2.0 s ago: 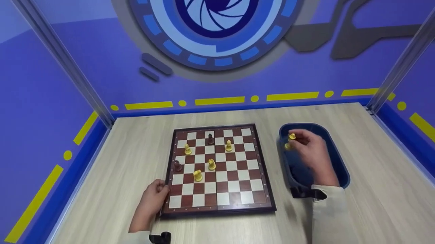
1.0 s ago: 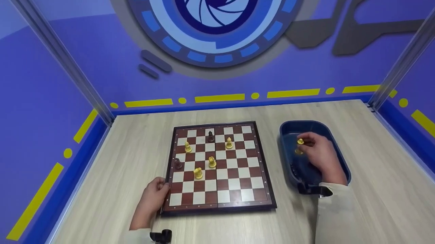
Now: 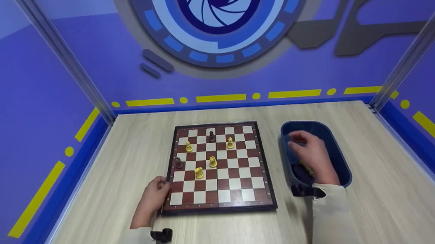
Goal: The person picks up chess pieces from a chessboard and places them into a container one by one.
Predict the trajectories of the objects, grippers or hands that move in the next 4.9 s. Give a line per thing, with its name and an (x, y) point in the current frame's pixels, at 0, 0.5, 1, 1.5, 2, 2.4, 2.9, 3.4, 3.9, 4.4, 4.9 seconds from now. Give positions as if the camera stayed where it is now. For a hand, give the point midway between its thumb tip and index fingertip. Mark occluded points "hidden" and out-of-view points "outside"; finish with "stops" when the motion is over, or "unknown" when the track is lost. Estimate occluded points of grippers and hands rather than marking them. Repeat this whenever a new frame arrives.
right hand: (291, 141) (280, 139) (266, 140) (255, 138) (244, 138) (236, 141) (230, 142) (231, 142) (232, 141) (235, 141) (238, 143)

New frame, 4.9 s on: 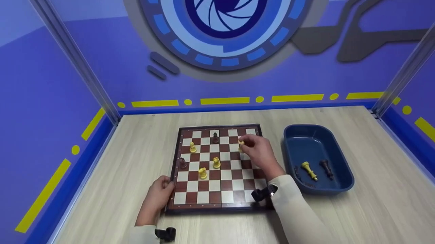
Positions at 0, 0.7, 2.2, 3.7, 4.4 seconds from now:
cream chess bishop: (241, 146) (249, 153) (276, 148) (304, 146) (303, 143)
right hand: (242, 145) (248, 151) (275, 145) (297, 144) (299, 145)

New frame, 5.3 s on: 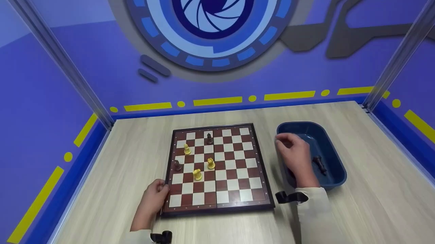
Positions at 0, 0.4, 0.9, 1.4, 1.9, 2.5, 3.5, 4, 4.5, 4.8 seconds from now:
cream chess knight: (211, 164) (211, 164) (211, 164) (211, 164) (211, 164) (211, 164) (210, 164) (210, 161) (216, 160) (218, 158)
right hand: (279, 140) (272, 142) (255, 147) (243, 152) (233, 154) (220, 159) (209, 164) (210, 160) (215, 158) (218, 157)

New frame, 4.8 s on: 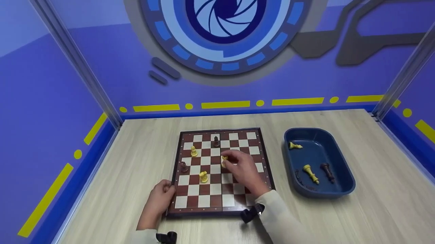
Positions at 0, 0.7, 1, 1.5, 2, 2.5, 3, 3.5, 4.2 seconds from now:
cream chess knight: (224, 161) (233, 160) (237, 158) (244, 156) (254, 153) (266, 149) (282, 145) (293, 145) (302, 166)
right hand: (225, 160) (232, 159) (237, 157) (244, 155) (254, 151) (268, 146) (283, 144) (294, 144) (298, 146)

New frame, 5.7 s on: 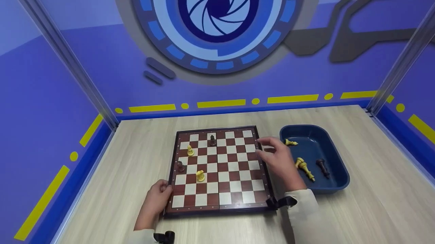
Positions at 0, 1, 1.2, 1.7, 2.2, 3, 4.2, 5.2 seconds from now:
cream chess knight: (200, 176) (200, 176) (200, 176) (200, 176) (200, 177) (200, 176) (212, 170) (230, 161)
right hand: (260, 148) (229, 163) (222, 165) (210, 171) (201, 175) (199, 177) (210, 170) (230, 160)

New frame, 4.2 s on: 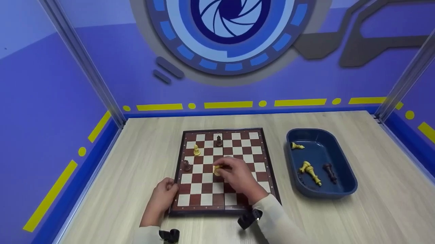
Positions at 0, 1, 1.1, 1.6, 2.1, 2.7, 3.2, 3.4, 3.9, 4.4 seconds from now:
cream chess knight: (217, 170) (236, 162) (238, 160) (250, 154) (260, 150) (274, 146) (285, 144) (288, 144) (295, 144) (297, 147)
right hand: (217, 170) (237, 161) (239, 159) (252, 153) (262, 147) (277, 143) (288, 142) (291, 142) (298, 143) (299, 146)

